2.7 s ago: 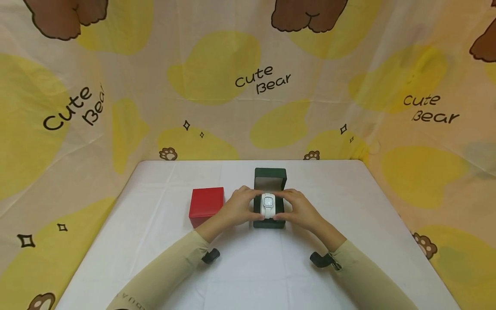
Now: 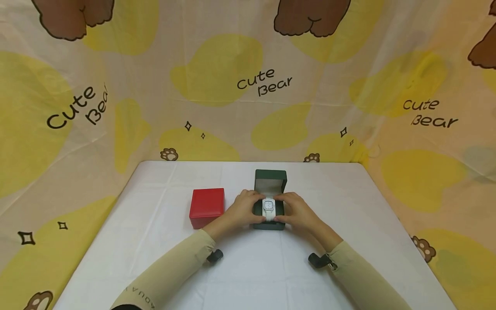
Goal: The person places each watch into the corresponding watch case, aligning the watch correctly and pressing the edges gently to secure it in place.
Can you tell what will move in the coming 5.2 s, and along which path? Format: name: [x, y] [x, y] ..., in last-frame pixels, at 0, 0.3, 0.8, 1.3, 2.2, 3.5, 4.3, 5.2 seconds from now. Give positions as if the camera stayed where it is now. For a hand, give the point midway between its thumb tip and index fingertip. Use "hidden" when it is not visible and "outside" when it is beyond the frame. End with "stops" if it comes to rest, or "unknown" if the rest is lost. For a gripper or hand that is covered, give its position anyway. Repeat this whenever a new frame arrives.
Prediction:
left hand: [263, 209] [262, 208] [262, 208] [261, 207] [254, 197] [255, 174] [257, 174] [256, 179]
right hand: [271, 209] [271, 209] [272, 209] [275, 208] [283, 200] [284, 177] [283, 176] [283, 180]

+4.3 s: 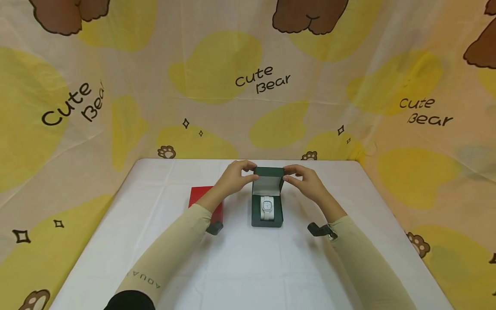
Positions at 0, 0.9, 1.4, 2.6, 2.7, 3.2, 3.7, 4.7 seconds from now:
left hand: [255, 172] [255, 177] [255, 179] [254, 187] stops
right hand: [281, 174] [282, 178] [282, 181] [282, 189] stops

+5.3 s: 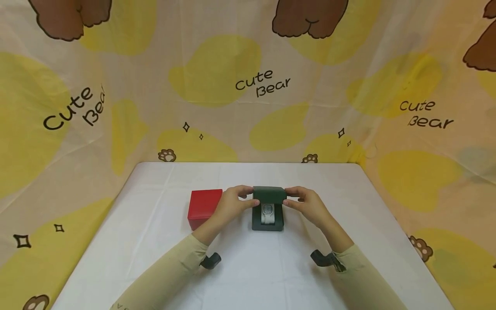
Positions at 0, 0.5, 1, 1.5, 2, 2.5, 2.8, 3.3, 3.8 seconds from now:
left hand: [254, 195] [254, 198] [254, 200] [253, 202] [254, 205] [254, 209] [254, 212] [253, 215] [254, 216]
right hand: [281, 197] [280, 199] [281, 202] [281, 204] [281, 207] [281, 210] [281, 213] [280, 216] [280, 218]

